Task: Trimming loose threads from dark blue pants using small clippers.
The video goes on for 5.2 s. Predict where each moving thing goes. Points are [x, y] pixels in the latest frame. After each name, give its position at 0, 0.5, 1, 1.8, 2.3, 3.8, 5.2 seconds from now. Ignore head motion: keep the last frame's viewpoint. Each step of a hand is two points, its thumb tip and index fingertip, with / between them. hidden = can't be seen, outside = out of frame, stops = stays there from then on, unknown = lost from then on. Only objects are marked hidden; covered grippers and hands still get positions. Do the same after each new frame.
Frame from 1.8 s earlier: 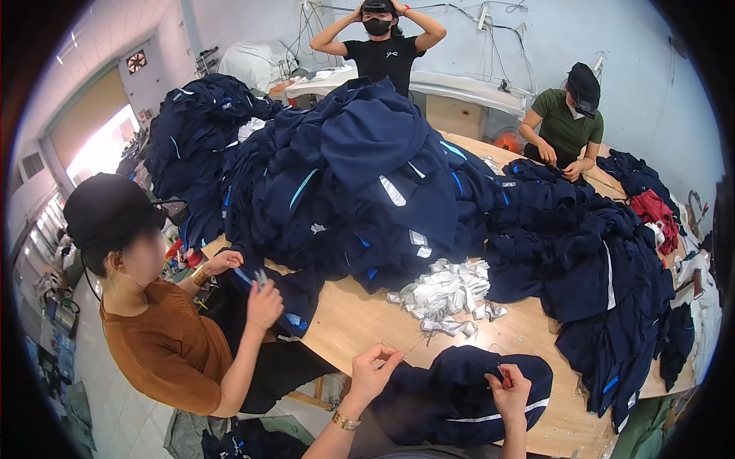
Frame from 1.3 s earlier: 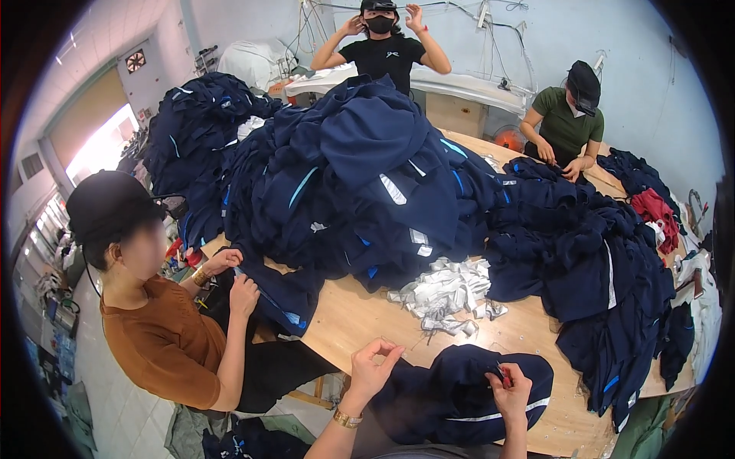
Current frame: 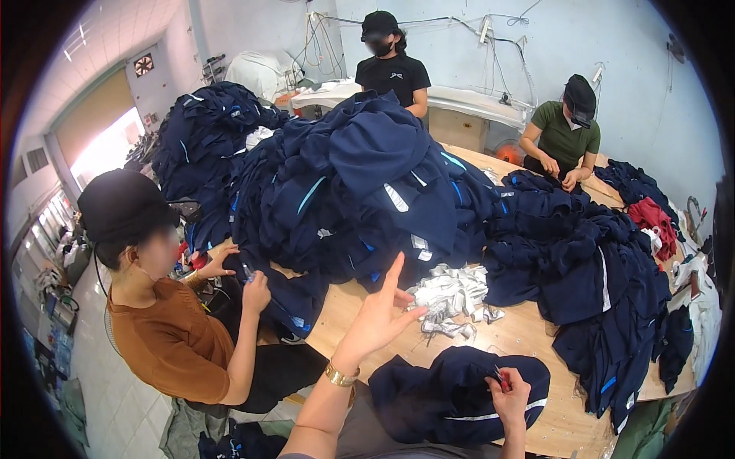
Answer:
dark blue pants with white stripe: [457, 396] [453, 398] [463, 394] [473, 385] [461, 389] [466, 393] [465, 397]
red thread clippers: [502, 379] [502, 382] [505, 383] [546, 355] [533, 387] [487, 365] [502, 368]
left hand: [423, 312]/[396, 255] [445, 231]/[410, 166] [449, 381]/[447, 358] [420, 357]/[418, 348] [385, 368]/[377, 372] [450, 365]/[454, 360] [452, 376]/[455, 362]
right hand: [489, 379]/[499, 375] [488, 383]/[499, 380] [491, 382]/[503, 377] [532, 346]/[542, 342] [519, 382]/[520, 383] [462, 374]/[470, 364] [476, 368]/[476, 367]

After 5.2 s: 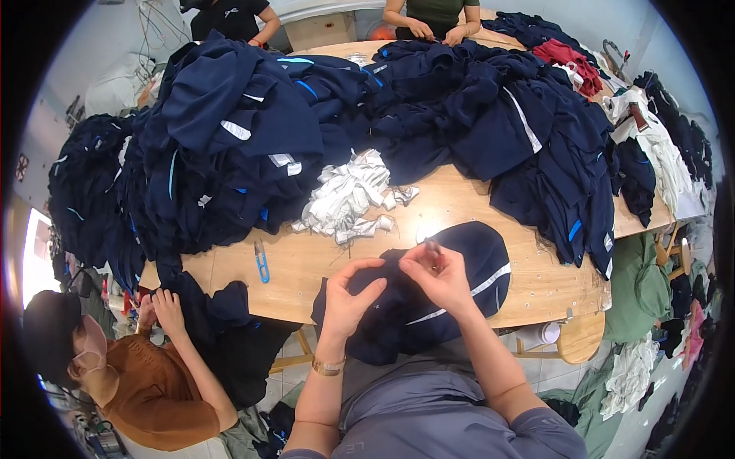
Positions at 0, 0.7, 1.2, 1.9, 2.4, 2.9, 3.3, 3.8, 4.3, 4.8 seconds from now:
dark blue pants with white stripe: [408, 301] [406, 304] [406, 302] [405, 289] [403, 288] [395, 276] [400, 277] [397, 280] [393, 279] [401, 332]
red thread clippers: [434, 255] [410, 277] [407, 279] [442, 253] [433, 256] [482, 248] [471, 258] [424, 239] [468, 236] [431, 269]
left hand: [384, 283]/[381, 266] [387, 287]/[388, 270] [390, 289]/[392, 274] [345, 247]/[322, 227] [374, 305]/[370, 331] [311, 279]/[325, 268] [351, 288]/[364, 285] [369, 285]/[373, 285] [368, 264]/[360, 243] [373, 323]/[380, 299]
right hand: [402, 266]/[404, 264] [405, 290]/[427, 278] [403, 294]/[425, 280] [420, 264]/[438, 265] [412, 270]/[427, 266] [455, 259]/[471, 260] [453, 271]/[464, 270] [412, 254]/[428, 246] [442, 245]/[459, 248] [408, 303]/[424, 281]

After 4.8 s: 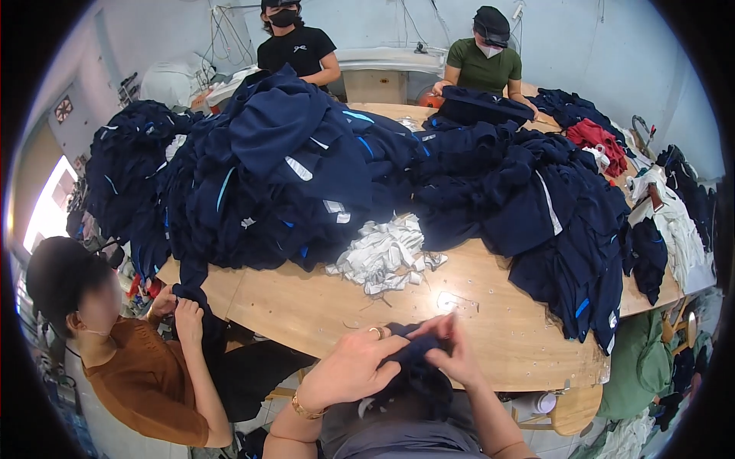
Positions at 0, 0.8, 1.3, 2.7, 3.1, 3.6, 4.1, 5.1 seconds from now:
dark blue pants with white stripe: [413, 376] [400, 368] [401, 366] [414, 364] [410, 370] stops
red thread clippers: [448, 327] [427, 332] [434, 326] [472, 318] [469, 310] [465, 300] [446, 323] [430, 335]
left hand: [392, 364]/[402, 344] [394, 345]/[384, 335] [395, 344]/[393, 333] [422, 338]/[419, 323] [421, 348]/[416, 336] [419, 343]/[416, 339] [411, 338]/[409, 332] [413, 342]/[411, 334]
right hand: [423, 353]/[440, 336] [417, 345]/[429, 332] [419, 339]/[432, 325] [435, 332]/[454, 325] [422, 338]/[439, 321] [428, 318]/[450, 316] [437, 332]/[446, 331] [425, 344]/[443, 339]

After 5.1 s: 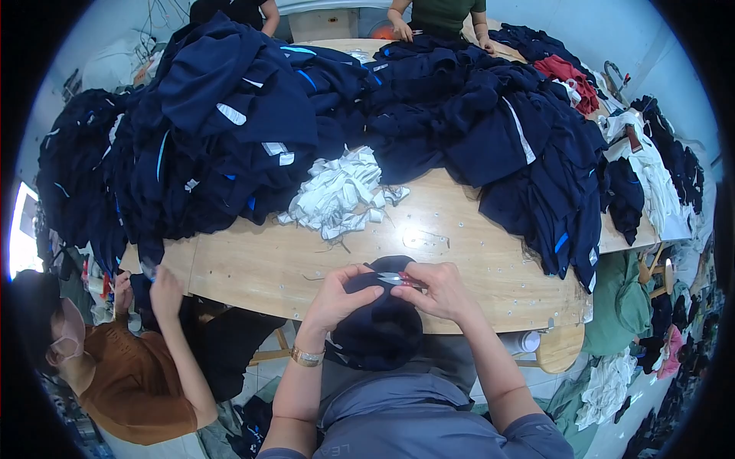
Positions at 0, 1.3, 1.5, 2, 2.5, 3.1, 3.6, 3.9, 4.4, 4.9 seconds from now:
dark blue pants with white stripe: [379, 319] [382, 318] [381, 321] [382, 321] [382, 323] [389, 318] [352, 298] [348, 291] [349, 300] [378, 300]
red thread clippers: [400, 280] [437, 229] [416, 259] [396, 278] [397, 279] [417, 262] [402, 250] [416, 247] [423, 243] [431, 220]
left hand: [381, 291]/[378, 282] [385, 291]/[383, 283] [384, 291]/[381, 282] [382, 291]/[381, 282] [384, 294]/[383, 283] [376, 286]/[378, 273] [304, 280]/[299, 272] [282, 275]/[277, 274] [374, 294]/[371, 258] [357, 271]/[359, 260]
right hand: [395, 292]/[415, 284] [420, 238]/[420, 240] [411, 265]/[420, 266] [393, 292]/[413, 283] [396, 291]/[411, 282] [391, 289]/[399, 272] [386, 269]/[395, 256] [394, 257]/[397, 256] [403, 264]/[422, 262] [416, 242]/[416, 231]

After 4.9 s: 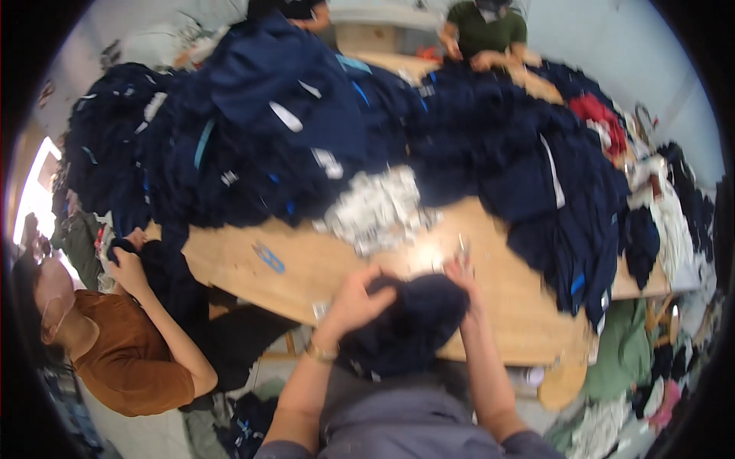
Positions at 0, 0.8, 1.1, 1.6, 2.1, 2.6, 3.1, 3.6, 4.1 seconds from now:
dark blue pants with white stripe: [404, 321] [389, 330] [388, 330] [392, 338] [401, 340] [398, 337] [399, 340] [390, 323] [368, 315]
red thread clippers: [463, 252] [434, 272] [414, 276] [438, 274] [468, 273] [435, 305] [425, 295] [439, 286] [440, 291]
left hand: [390, 291]/[393, 281] [384, 276]/[387, 275] [375, 268]/[388, 277] [410, 299]/[404, 285] [419, 305]/[410, 298] [412, 295]/[399, 293] [410, 298]/[399, 291] [374, 273]/[369, 260] [308, 315]/[303, 324]
right hand: [447, 271]/[447, 261] [408, 293]/[425, 279] [397, 285]/[409, 270] [419, 281]/[431, 276] [435, 289]/[454, 290] [426, 314]/[440, 315] [418, 308]/[433, 310] [420, 309]/[433, 301] [412, 305]/[429, 306]

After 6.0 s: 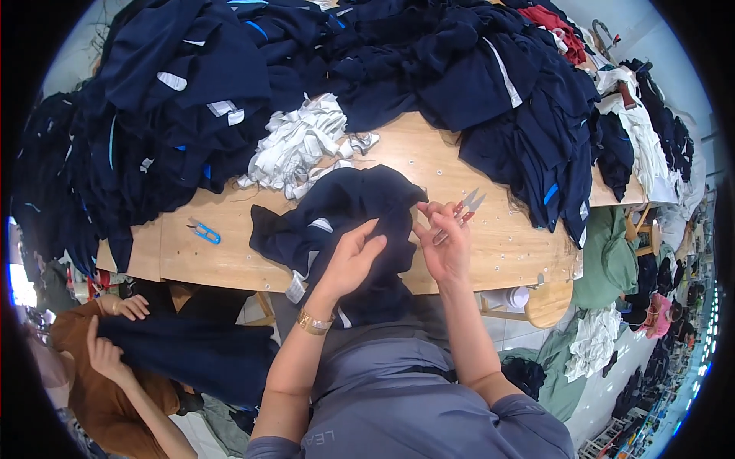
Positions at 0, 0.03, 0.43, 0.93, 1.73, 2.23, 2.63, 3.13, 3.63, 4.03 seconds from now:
dark blue pants with white stripe: [350, 235] [348, 235] [353, 236] [356, 244] [351, 243] [387, 234] [347, 211] [343, 233] stops
red thread clippers: [465, 210] [463, 209] [467, 212] [423, 211] [408, 190] [380, 227] [301, 269] [410, 253] [397, 248] [424, 257]
left hand: [386, 240]/[392, 228] [381, 237]/[390, 228] [336, 247]/[331, 242] [260, 231]/[252, 229] [296, 226]/[292, 227] [344, 238]/[349, 237] [287, 191]/[319, 180] [278, 236]/[318, 220] [290, 243]/[312, 233] [317, 246]/[312, 226]
right hand: [437, 215]/[447, 220] [433, 216]/[444, 221] [437, 211]/[447, 219] [405, 215]/[418, 225] [390, 194]/[407, 199] [361, 232]/[375, 244] [302, 272]/[324, 264] [375, 255]/[395, 262] [367, 243]/[391, 256] [384, 257]/[408, 271]

